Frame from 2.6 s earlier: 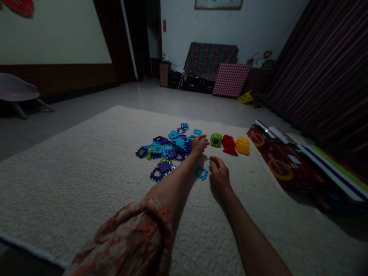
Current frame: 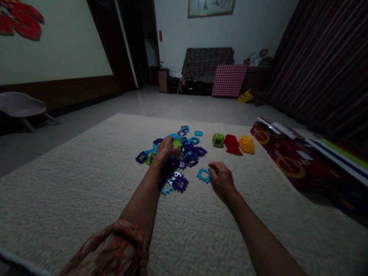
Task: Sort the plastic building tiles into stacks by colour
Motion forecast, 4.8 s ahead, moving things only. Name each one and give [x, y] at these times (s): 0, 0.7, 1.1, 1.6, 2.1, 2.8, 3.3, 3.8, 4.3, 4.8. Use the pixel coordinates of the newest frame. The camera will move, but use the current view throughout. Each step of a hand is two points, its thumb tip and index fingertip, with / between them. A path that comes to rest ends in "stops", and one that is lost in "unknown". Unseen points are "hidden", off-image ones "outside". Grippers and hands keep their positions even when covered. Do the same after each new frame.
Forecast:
green solid square tile: [177, 143] [187, 140] [205, 162] stops
green square frame tile: [143, 156] [143, 156] [143, 156] [148, 153] [159, 156] [162, 152] [189, 156] [207, 160] [208, 161] [214, 163]
left hand: [176, 148]/[174, 140] [186, 145]/[184, 135] [185, 148]/[186, 141] [150, 159]/[154, 156] [156, 161]/[158, 158] [157, 156]/[160, 157] [185, 158]/[188, 159] [189, 158]/[194, 155] [152, 163]/[156, 155] [150, 163]/[156, 155]
right hand: [211, 169]/[208, 167] [213, 168]/[210, 162] [213, 168]/[210, 162] [213, 168]/[210, 166] [214, 168]/[211, 166] [212, 167]/[208, 163] [205, 167]/[203, 164] [210, 167]/[206, 163] [206, 167]/[201, 162] [167, 179]/[165, 174]

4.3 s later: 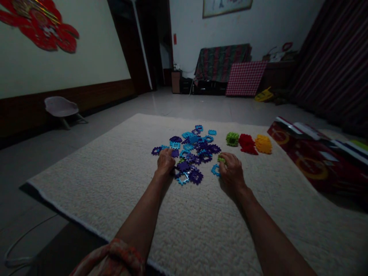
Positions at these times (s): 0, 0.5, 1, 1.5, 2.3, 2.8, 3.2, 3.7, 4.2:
green triangle tile: hidden hidden hidden hidden [162, 147] [211, 154] [221, 152] [226, 156] [230, 156]
green triangle tile: [182, 161] [182, 161] [181, 159] [179, 152] [177, 140] [231, 153] [238, 156] [240, 153] [236, 154]
left hand: [169, 158]/[173, 151] [168, 157]/[172, 151] [168, 157]/[173, 152] [166, 155]/[171, 149] [161, 151]/[165, 146] [204, 155]/[213, 151] [215, 151]/[223, 148] [220, 155]/[228, 152] [230, 155]/[232, 153]
right hand: [221, 163]/[216, 158] [184, 171]/[182, 167] [182, 159]/[180, 161] [181, 156]/[180, 159] [183, 142]/[183, 142] [236, 157]/[236, 156] [243, 160]/[243, 159] [244, 157]/[245, 156] [241, 157]/[240, 157]

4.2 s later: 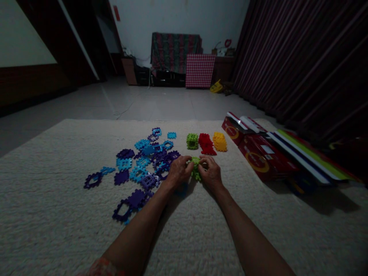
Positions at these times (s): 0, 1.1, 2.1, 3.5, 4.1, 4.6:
green square frame tile: [197, 173] [197, 173] [197, 173] [196, 171] [198, 161] [197, 157]
green triangle tile: [196, 162] [189, 152] [192, 144] [191, 147] stops
left hand: [190, 163]/[192, 159] [183, 160]/[188, 150] [178, 153]/[179, 145] [179, 158]/[185, 152] stops
right hand: [201, 164]/[200, 164] [192, 155]/[188, 151] [196, 149]/[194, 139] [202, 179]/[196, 170] [202, 165]/[199, 157] [201, 161]/[195, 152]

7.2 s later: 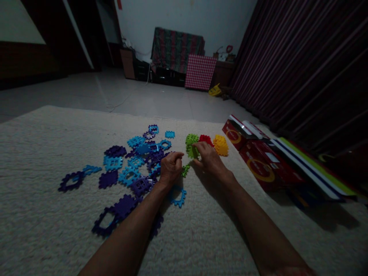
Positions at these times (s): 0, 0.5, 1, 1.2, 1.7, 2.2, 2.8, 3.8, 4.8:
green triangle tile: [185, 171] [185, 171] [183, 171] [182, 171] [193, 164] [192, 152] stops
blue solid square tile: [143, 149] [143, 149] [143, 149] [143, 149] [143, 149] [143, 149] [143, 149] [143, 149] [158, 155]
left hand: [177, 160]/[185, 157] [176, 158]/[181, 154] [173, 155]/[177, 151] [173, 155]/[177, 151] [173, 156]/[177, 151] [174, 156]/[177, 151] [173, 153]/[177, 148] [141, 152]/[146, 142] [159, 153]/[164, 148]

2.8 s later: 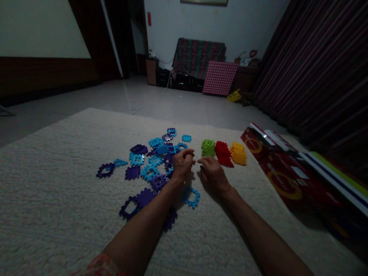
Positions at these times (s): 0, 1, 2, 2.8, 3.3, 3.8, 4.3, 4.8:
blue solid square tile: [163, 150] [163, 150] [179, 156] [183, 161] [185, 160] stops
small light blue window tile: [171, 131] [171, 131] [171, 131] [177, 140] [181, 146] [183, 145] hidden hidden
left hand: [190, 156]/[194, 151] [161, 152]/[165, 143] [176, 155]/[182, 151] [177, 139]/[178, 136] [181, 141]/[180, 142] [185, 148]/[185, 146] [159, 143]/[160, 138] [158, 138]/[160, 130]
right hand: [203, 168]/[197, 163] [187, 167]/[184, 157] [180, 162]/[181, 150] [182, 164]/[181, 152] [183, 163]/[181, 154] [186, 162]/[185, 152] [183, 161]/[182, 154] [183, 161]/[182, 154]

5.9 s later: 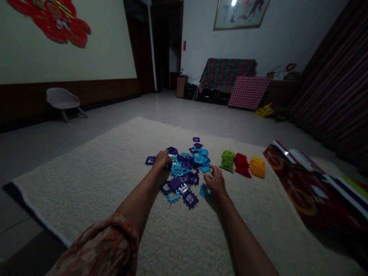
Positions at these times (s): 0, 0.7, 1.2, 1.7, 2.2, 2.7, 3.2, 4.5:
light blue square frame tile: [205, 191] [206, 190] [206, 187] [205, 183] [204, 183] [205, 182] [207, 169] [214, 175]
light blue window tile: [172, 159] [174, 157] [188, 154] [202, 161] stops
purple square frame tile: [151, 160] [151, 160] [151, 160] [161, 159] [171, 158] hidden hidden hidden
light blue triangle tile: [159, 157] [159, 157] [159, 157] [165, 159] [171, 162] [193, 155] hidden hidden
left hand: [171, 157]/[169, 153] [173, 159]/[174, 151] [186, 156]/[186, 150] [162, 160]/[161, 157] [167, 159]/[171, 155] [190, 155]/[192, 153] [200, 153]/[202, 155] [196, 156]/[200, 156]
right hand: [206, 175]/[208, 166] [204, 193]/[205, 182] [207, 185]/[205, 181] [206, 180]/[204, 176] [206, 180]/[204, 175] [206, 179]/[204, 175] [208, 166]/[206, 163] [213, 178]/[211, 169]

